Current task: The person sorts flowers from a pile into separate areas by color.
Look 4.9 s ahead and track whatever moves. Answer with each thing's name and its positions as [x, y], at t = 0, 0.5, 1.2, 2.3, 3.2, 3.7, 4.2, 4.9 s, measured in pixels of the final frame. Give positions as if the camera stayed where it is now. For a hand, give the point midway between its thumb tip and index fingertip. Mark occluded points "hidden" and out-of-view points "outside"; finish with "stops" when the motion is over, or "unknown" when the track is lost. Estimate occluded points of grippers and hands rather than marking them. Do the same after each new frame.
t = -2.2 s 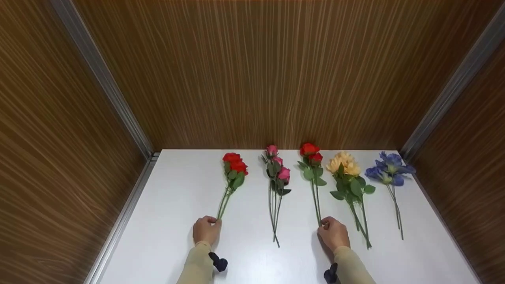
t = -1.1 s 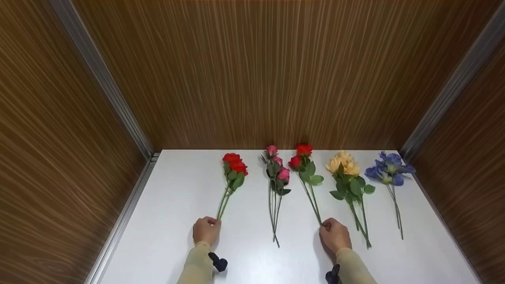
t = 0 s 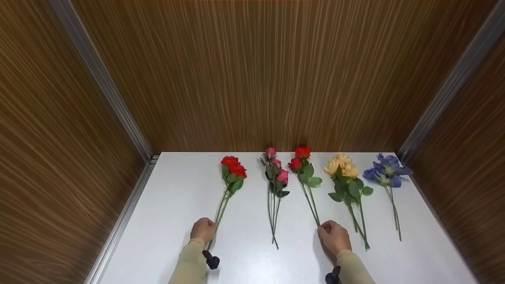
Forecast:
red rose with long stem: [228, 181] [216, 176] [218, 179] [216, 165] [315, 176] [311, 178] [310, 180] [312, 184]
red rose with long stem: [232, 189] [221, 181] [224, 188] [222, 193] stops
left hand: [219, 223] [210, 213] [213, 218] [226, 207] [306, 222] [322, 228] stops
right hand: [324, 226] [325, 226] [326, 226] [326, 223] [309, 207] [318, 208] [318, 209] [318, 212]

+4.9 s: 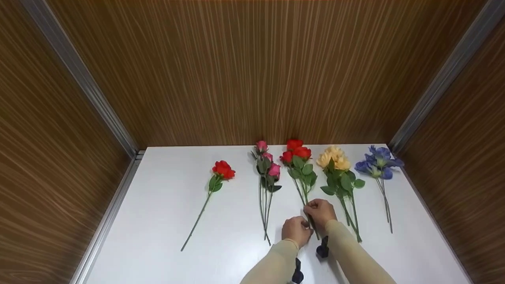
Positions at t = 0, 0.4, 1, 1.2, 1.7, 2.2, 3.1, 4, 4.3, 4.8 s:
red rose with long stem: [212, 189] [212, 189] [212, 189] [212, 189] [212, 189] [212, 191] [211, 189] [256, 167] [284, 166] [306, 171]
left hand: [314, 226] [313, 226] [276, 213] [243, 208] [198, 224] [201, 228] [205, 223] [252, 207] [276, 209] [298, 215]
right hand: [310, 206] [311, 206] [313, 206] [315, 208] [317, 214] [317, 217] [317, 213] [297, 201] [291, 194] [299, 196]

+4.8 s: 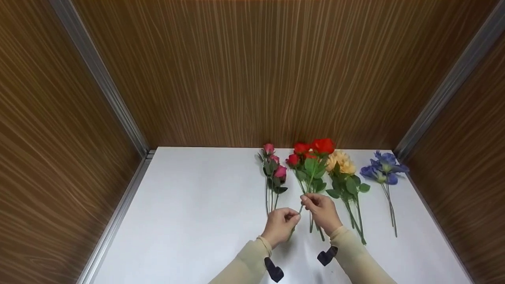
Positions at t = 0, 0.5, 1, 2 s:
left hand: [304, 214] [314, 226] [317, 224] [315, 219]
right hand: [305, 196] [312, 192] [313, 189] [313, 198]

